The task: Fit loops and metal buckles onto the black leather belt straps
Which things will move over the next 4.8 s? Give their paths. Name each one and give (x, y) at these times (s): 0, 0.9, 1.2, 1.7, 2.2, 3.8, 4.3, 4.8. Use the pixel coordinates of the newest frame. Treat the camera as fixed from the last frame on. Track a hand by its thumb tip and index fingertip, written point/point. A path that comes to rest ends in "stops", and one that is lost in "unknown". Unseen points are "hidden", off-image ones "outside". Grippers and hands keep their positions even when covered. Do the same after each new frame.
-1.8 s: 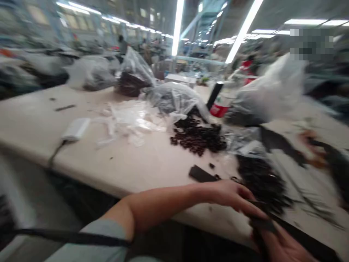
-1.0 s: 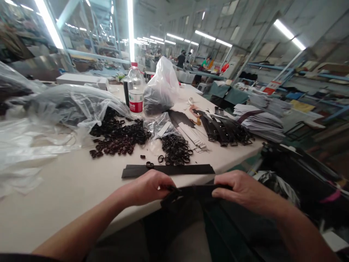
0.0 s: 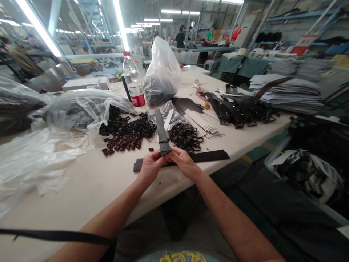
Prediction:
black leather strap with buckle: (162, 136) (184, 128) (182, 132) (178, 131) (168, 133) (168, 133) (169, 131) (170, 135)
left hand: (172, 154)/(170, 154) (153, 145)/(152, 144) (169, 148)/(167, 149) (170, 144)/(165, 142) (167, 147)/(169, 144) (176, 147)/(175, 144) (180, 154)/(177, 144) (177, 152)/(178, 148)
right hand: (168, 150)/(162, 155) (185, 136)/(184, 142) (182, 140)/(182, 145) (181, 141)/(181, 146) (171, 149)/(175, 154) unknown

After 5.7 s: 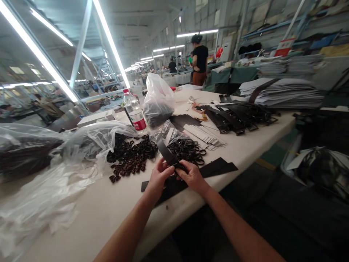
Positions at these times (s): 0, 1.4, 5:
black leather strap with buckle: (169, 155) (151, 156) (167, 171)
right hand: (175, 169)/(176, 170) (171, 176)/(173, 177) (169, 185)/(169, 171)

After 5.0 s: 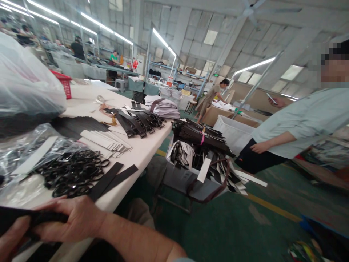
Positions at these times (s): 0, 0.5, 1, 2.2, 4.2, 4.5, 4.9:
black leather strap with buckle: (22, 218) (22, 206) (18, 201) (12, 199) outside (79, 113) (130, 114)
right hand: (28, 243)/(31, 214) (30, 238)/(35, 214) (36, 224)/(29, 225) (41, 206)/(52, 208) (17, 212)/(20, 210) (92, 123)/(97, 126) (130, 118)/(133, 113)

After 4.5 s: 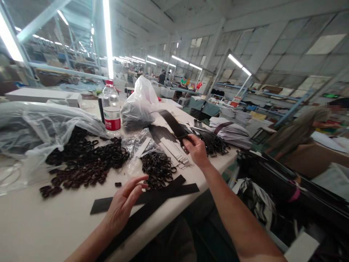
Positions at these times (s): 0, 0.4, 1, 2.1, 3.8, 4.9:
black leather strap with buckle: (179, 131) (200, 135) (192, 141) stops
bundle of black leather straps: (168, 145) (168, 145) (168, 145) (169, 144) (169, 146) (174, 141)
left hand: (139, 185)/(146, 178) (144, 187)/(148, 180) (147, 194)/(150, 183) (149, 193)/(152, 183) (138, 180)/(142, 177) (126, 167)/(129, 164)
right hand: (183, 139)/(182, 141) (199, 138)/(202, 134) (186, 151)/(187, 148) (176, 148)/(177, 145) (167, 141)/(168, 143) (169, 140)/(174, 132)

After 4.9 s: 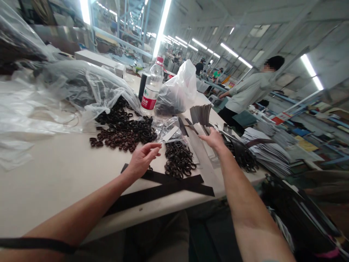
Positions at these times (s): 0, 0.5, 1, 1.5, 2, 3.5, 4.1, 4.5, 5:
bundle of black leather straps: (205, 138) (151, 170) (163, 175) (163, 174) (163, 174) (170, 179) stops
plain black leather strap: (155, 192) (155, 192) (155, 192) (155, 192) (155, 192) (156, 229) (154, 230) (164, 240) (168, 252)
left hand: (161, 147)/(161, 145) (32, 121)/(29, 100) (31, 190)/(42, 165) (54, 185)/(51, 159) (73, 192)/(79, 174) (151, 217)/(151, 200) (159, 243)/(163, 228) (175, 250)/(176, 256) (176, 173)/(174, 175)
right hand: (199, 136)/(206, 130) (166, 172)/(159, 157) (175, 181)/(172, 167) (168, 172)/(167, 171) (166, 167)/(162, 165) (166, 255)/(172, 235) (164, 246)/(161, 243) (168, 247)/(166, 249) (171, 257)/(170, 260)

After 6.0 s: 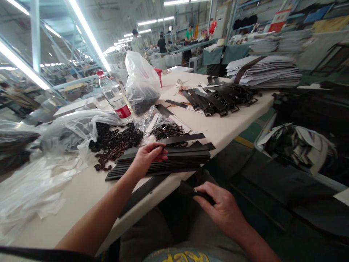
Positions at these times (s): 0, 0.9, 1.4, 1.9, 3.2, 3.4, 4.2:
plain black leather strap: (195, 193) (183, 182) (180, 183) (179, 190) (176, 190) (175, 190) (179, 195)
dark metal buckle: (161, 146) (164, 177) (166, 182) (165, 186) (174, 192) (181, 192) hidden
left hand: (163, 146)/(164, 147) (164, 179)/(168, 170) (166, 180)/(173, 180) (165, 181)/(169, 176) (170, 184)/(178, 177) (176, 191)/(185, 183) (174, 192)/(182, 187)
right hand: (196, 195)/(194, 195) (186, 186)/(185, 186) (181, 189)/(181, 189) (178, 195)/(178, 193) (178, 196)/(179, 199) (179, 198)/(177, 196) (174, 203)/(171, 195)

